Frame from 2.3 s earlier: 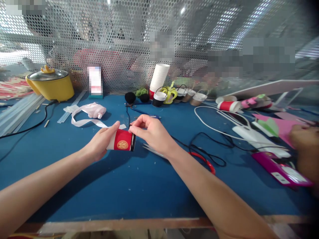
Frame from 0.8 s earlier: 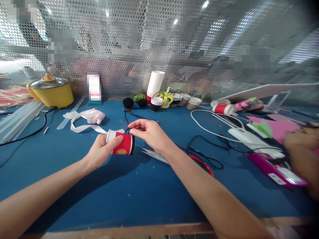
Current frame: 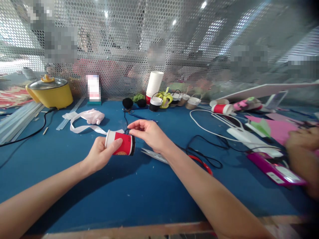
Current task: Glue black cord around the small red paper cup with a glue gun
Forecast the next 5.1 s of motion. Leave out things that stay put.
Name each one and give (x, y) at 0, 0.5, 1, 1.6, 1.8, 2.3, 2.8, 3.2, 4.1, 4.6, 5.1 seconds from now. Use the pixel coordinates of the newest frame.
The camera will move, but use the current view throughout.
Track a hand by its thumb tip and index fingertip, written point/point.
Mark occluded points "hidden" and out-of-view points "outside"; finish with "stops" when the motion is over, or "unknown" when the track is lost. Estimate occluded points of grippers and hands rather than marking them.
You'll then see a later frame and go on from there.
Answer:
small red paper cup: (121, 144) (121, 145) (115, 139) (116, 139) (117, 138) (113, 138) (119, 141) (119, 144) (119, 147) stops
black cord: (127, 129) (127, 130) (126, 130) (126, 130) (126, 129) (125, 131) (121, 132) (116, 131) stops
blue glue gun: hidden hidden (145, 124) (145, 124) (145, 124) (145, 124) (145, 124) (145, 124) (151, 130) (149, 142) (148, 144)
left hand: (124, 141)/(116, 155) (123, 138)/(119, 147) (115, 127)/(115, 132) (118, 128)/(116, 136) (120, 130)/(120, 138) (115, 121)/(118, 132) (125, 139)/(122, 143) (125, 140)/(122, 144) (124, 140)/(121, 145) (123, 138)/(122, 143) (123, 138)/(121, 143)
right hand: (129, 132)/(128, 128) (128, 132)/(128, 129) (124, 136)/(128, 139) (123, 135)/(129, 138) (125, 130)/(130, 136) (123, 137)/(128, 141) (126, 128)/(117, 130) (142, 115)/(141, 118) (148, 139)/(148, 139) (145, 150)/(156, 161) (146, 152)/(156, 161)

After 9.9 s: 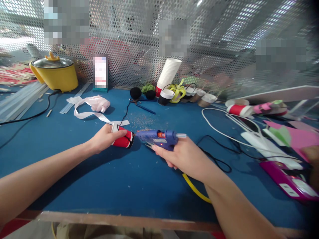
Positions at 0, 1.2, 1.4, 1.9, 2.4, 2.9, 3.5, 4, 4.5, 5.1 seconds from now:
small red paper cup: (123, 138) (123, 138) (122, 138) (122, 139) (123, 139) (123, 139) (123, 139) (123, 138) (122, 130) (123, 131)
blue glue gun: (160, 137) (161, 141) (161, 138) (160, 136) (159, 136) (157, 135) (158, 137) (160, 143) (167, 109) (163, 113)
right hand: (153, 145)/(160, 156) (154, 150)/(163, 160) (154, 147)/(162, 157) (153, 144)/(158, 154) (151, 143)/(158, 153) (151, 143)/(158, 153) (152, 144)/(161, 155) (154, 151)/(162, 160) (162, 116)/(165, 118) (133, 124)/(137, 124)

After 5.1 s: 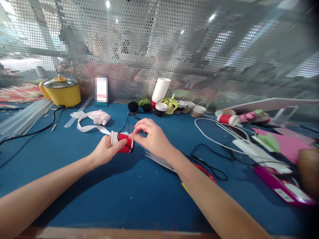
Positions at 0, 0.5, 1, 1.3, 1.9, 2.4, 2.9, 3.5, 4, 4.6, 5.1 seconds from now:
small red paper cup: (123, 143) (123, 144) (125, 147) (126, 148) (126, 147) (124, 145) (124, 143) (127, 142) (127, 152) (125, 147) (121, 148)
black cord: (123, 131) (128, 133) (131, 134) (130, 134) (130, 134) (131, 133) (134, 135) (135, 134) (125, 132) stops
blue glue gun: (158, 126) (154, 131) (154, 131) (154, 131) (154, 131) (154, 131) (154, 131) (154, 131) (154, 131) (153, 130) (157, 138)
left hand: (128, 141)/(124, 149) (127, 133)/(125, 145) (129, 136)/(127, 145) (130, 139)/(126, 149) (129, 142)/(125, 152) (125, 138)/(122, 149) (128, 142)/(130, 146) (132, 134)/(130, 141) (136, 144)/(124, 151) (130, 142)/(123, 151) (126, 140)/(118, 146)
right hand: (132, 135)/(135, 136) (132, 138)/(134, 139) (134, 135)/(134, 132) (133, 136)/(133, 133) (133, 137)/(133, 134) (135, 132)/(136, 131) (135, 138)/(138, 143) (143, 131)/(140, 135) (128, 134)/(120, 135) (156, 136)/(156, 132) (151, 147)/(152, 148)

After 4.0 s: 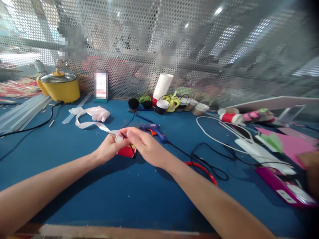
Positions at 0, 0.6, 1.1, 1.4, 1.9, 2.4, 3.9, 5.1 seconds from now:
small red paper cup: (126, 149) (124, 144) (120, 146) stops
blue glue gun: (156, 130) (153, 127) (158, 135) (155, 145) (153, 149) stops
left hand: (135, 141)/(123, 149) (129, 139)/(122, 148) (125, 137)/(117, 144) stops
right hand: (127, 132)/(119, 132) (156, 134)/(156, 130) (151, 145)/(152, 146) (149, 153)/(158, 162) (149, 156)/(158, 165) stops

